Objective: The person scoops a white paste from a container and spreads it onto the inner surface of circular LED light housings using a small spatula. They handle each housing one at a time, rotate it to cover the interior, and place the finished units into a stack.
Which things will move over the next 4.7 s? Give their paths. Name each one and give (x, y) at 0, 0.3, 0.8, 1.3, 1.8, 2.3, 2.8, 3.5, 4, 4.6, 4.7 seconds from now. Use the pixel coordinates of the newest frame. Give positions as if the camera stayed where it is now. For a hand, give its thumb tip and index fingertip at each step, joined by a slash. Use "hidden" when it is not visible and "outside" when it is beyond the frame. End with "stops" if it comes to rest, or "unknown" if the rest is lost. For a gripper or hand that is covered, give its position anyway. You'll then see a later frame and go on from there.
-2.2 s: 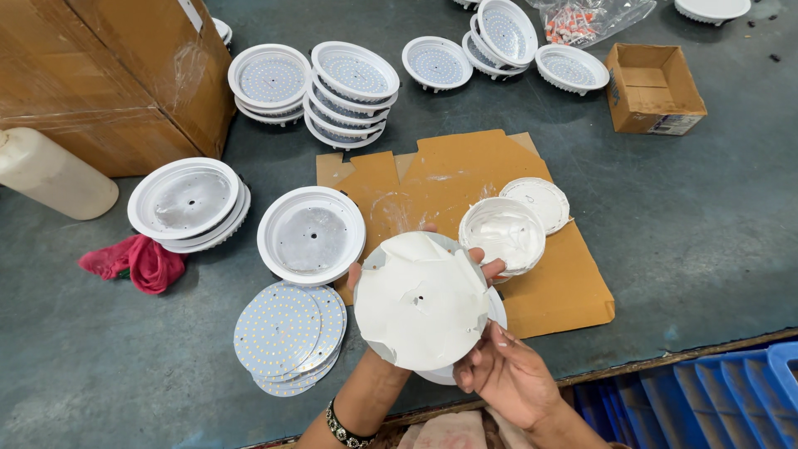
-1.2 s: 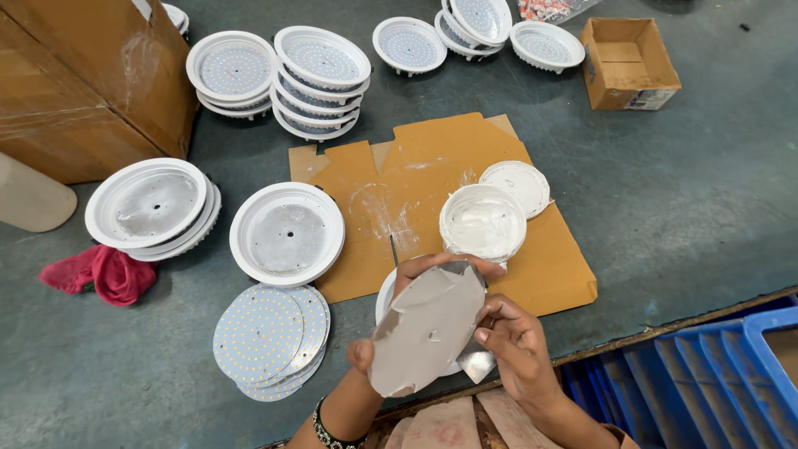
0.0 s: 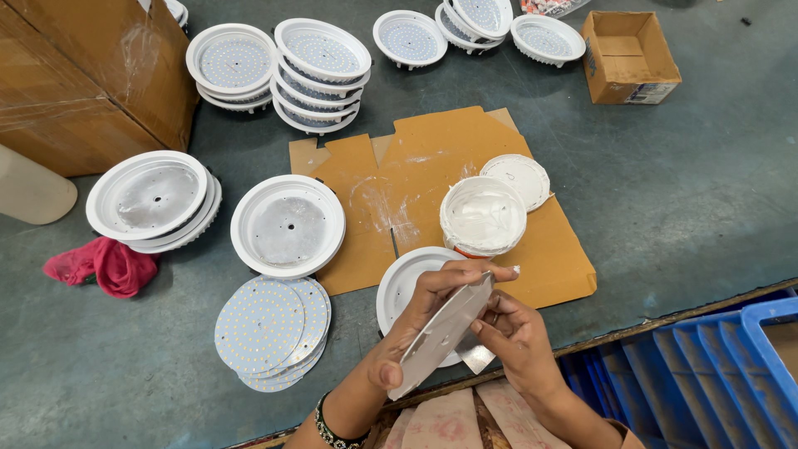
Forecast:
round LED plate coated with white paste: (440, 337) (426, 324) (430, 330) (435, 337) (438, 341) (425, 330) (428, 337) (426, 334) (411, 304) stops
left hand: (387, 369)/(473, 273) (347, 339)/(447, 253) (362, 355)/(457, 263) (364, 369)/(456, 271) (370, 375)/(466, 275) (342, 354)/(444, 257) (347, 372)/(445, 274) (357, 363)/(452, 271) (342, 311)/(426, 230) stops
right hand: (474, 324)/(469, 307) (480, 332)/(471, 314) (480, 332)/(463, 301) (479, 332)/(458, 304) (478, 331)/(458, 305) (477, 336)/(457, 307) (475, 333)/(456, 314) (477, 336)/(458, 306) (515, 312)/(453, 317) (523, 302)/(458, 320) (524, 302)/(457, 319)

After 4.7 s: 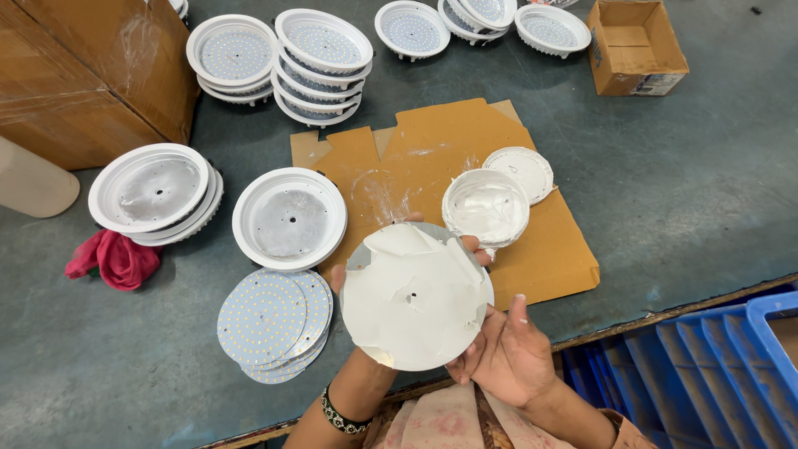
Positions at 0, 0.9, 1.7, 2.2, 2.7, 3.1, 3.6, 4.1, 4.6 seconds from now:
round LED plate coated with white paste: (414, 296) (419, 300) (424, 302) (430, 311) (448, 331) (447, 331) (443, 328) (447, 330) (425, 306)
left hand: (346, 303)/(426, 220) (350, 306)/(430, 222) (360, 308)/(438, 224) (365, 326)/(442, 235) (401, 365)/(474, 269) (402, 364)/(475, 266) (390, 360)/(468, 260) (395, 362)/(473, 265) (361, 324)/(439, 235)
right hand: (527, 295)/(459, 313) (525, 292)/(458, 316) (498, 305)/(467, 300) (491, 321)/(473, 314) (482, 322)/(471, 315) (485, 322)/(473, 316) (484, 325)/(471, 317) (482, 325)/(471, 314) (510, 324)/(476, 321)

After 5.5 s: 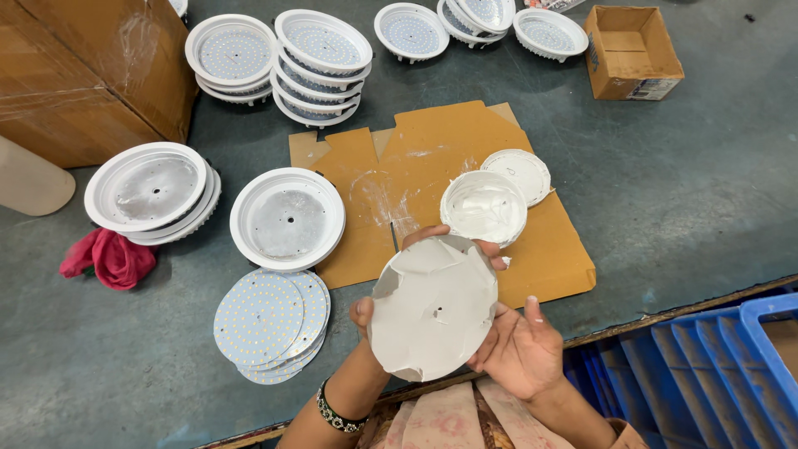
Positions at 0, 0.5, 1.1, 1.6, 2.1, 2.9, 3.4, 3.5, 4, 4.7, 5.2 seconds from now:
round LED plate coated with white paste: (434, 308) (428, 301) (411, 286) (375, 254) (400, 270) (380, 255) (398, 266) (404, 271) (413, 275) stops
small flat metal spatula: (473, 344) (473, 344) (473, 344) (473, 344) (473, 344) (473, 344) (495, 316) (488, 304) (468, 300) (469, 301) (475, 305)
left hand: (361, 304)/(446, 226) (360, 293)/(443, 220) (355, 261)/(425, 205) (320, 235)/(381, 178) (351, 253)/(414, 197) (328, 243)/(394, 189) (340, 256)/(404, 206) (349, 263)/(414, 213) (368, 282)/(427, 225) (377, 289)/(432, 227) (374, 284)/(430, 224)
right hand: (539, 299)/(472, 308) (508, 302)/(477, 313) (468, 304)/(453, 300) (504, 291)/(480, 290) (558, 299)/(577, 278) (500, 333)/(520, 310) (509, 341)/(518, 306) (505, 334)/(517, 302) (484, 325)/(496, 288) (487, 320)/(497, 286) (491, 321)/(502, 287)

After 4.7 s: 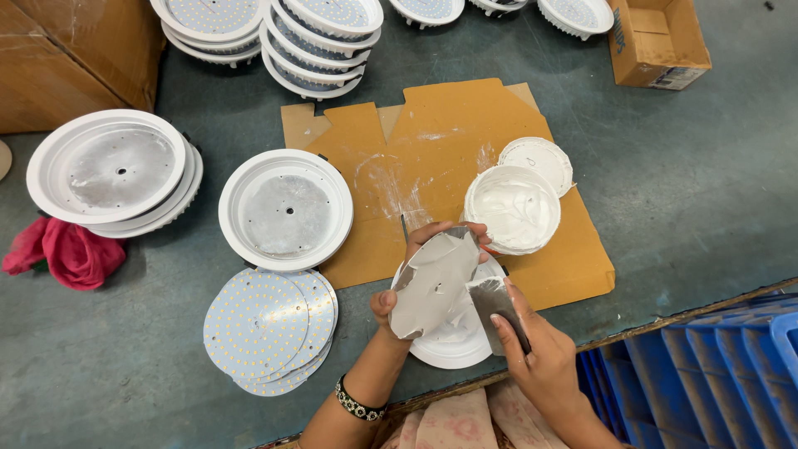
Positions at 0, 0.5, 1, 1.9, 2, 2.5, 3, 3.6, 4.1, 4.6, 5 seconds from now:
round LED plate coated with white paste: (434, 282) (432, 280) (435, 284) (425, 270) (422, 268) (418, 268) (427, 277) (435, 282) stops
small flat metal spatula: (496, 313) (496, 312) (484, 304) (503, 299) (511, 291) (480, 336) (490, 354) stops
left hand: (391, 296)/(448, 223) (387, 289)/(446, 219) (396, 298)/(456, 227) (363, 258)/(433, 207) (356, 251)/(428, 204) (351, 246)/(426, 205) (358, 246)/(436, 210) (367, 244)/(446, 214) (366, 243)/(449, 213) (368, 247)/(451, 214) (367, 252)/(449, 215)
right hand: (497, 319)/(510, 285) (499, 319)/(513, 284) (491, 316)/(495, 287) (517, 311)/(501, 280) (514, 304)/(521, 273) (481, 338)/(503, 295) (501, 320)/(491, 290) (495, 311)/(474, 283) (497, 313)/(474, 282) (494, 323)/(472, 289) (504, 318)/(499, 286)

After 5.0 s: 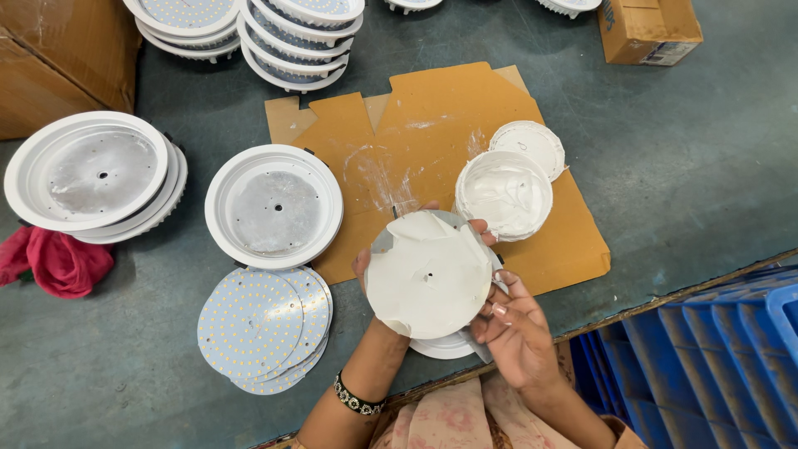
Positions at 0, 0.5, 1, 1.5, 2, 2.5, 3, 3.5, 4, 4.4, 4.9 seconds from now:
round LED plate coated with white paste: (429, 274) (443, 289) (450, 298) (449, 294) (449, 294) (446, 289) (426, 243) (451, 247) (451, 258) stops
left hand: (358, 247)/(441, 205) (382, 278)/(462, 223) (398, 295)/(474, 237) (397, 290)/(467, 232) (394, 293)/(468, 233) (394, 277)/(468, 231) (359, 227)/(426, 214) (378, 239)/(455, 237) (378, 242)/(454, 231) (380, 243)/(461, 231) (380, 243)/(462, 229)
right hand: (500, 306)/(495, 274) (488, 308)/(499, 271) (486, 309)/(503, 263) (491, 309)/(504, 267) (490, 309)/(501, 261) (487, 305)/(500, 262) (506, 320)/(516, 286) (552, 303)/(547, 261) (565, 308)/(534, 266) stops

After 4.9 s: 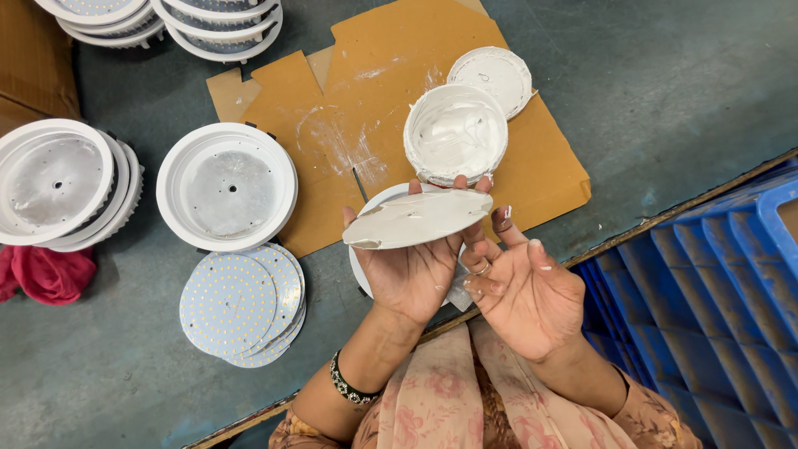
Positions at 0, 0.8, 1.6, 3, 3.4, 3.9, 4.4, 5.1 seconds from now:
round LED plate coated with white paste: (418, 220) (427, 216) (432, 212) (427, 236) (411, 244) (422, 253) (425, 253) (374, 237)
left hand: (343, 210)/(421, 182) (347, 217)/(424, 203) (346, 227)/(414, 193) (339, 220)/(418, 193) (335, 229)/(422, 173) (338, 246)/(417, 165) (343, 240)/(422, 155) (296, 226)/(368, 151)
right hand: (536, 244)/(502, 212) (493, 221)/(561, 211) (510, 213)/(580, 203) (513, 250)/(530, 229) (510, 294)/(520, 272) (494, 289)/(489, 267) (500, 287)/(499, 272) (585, 248)/(556, 246)

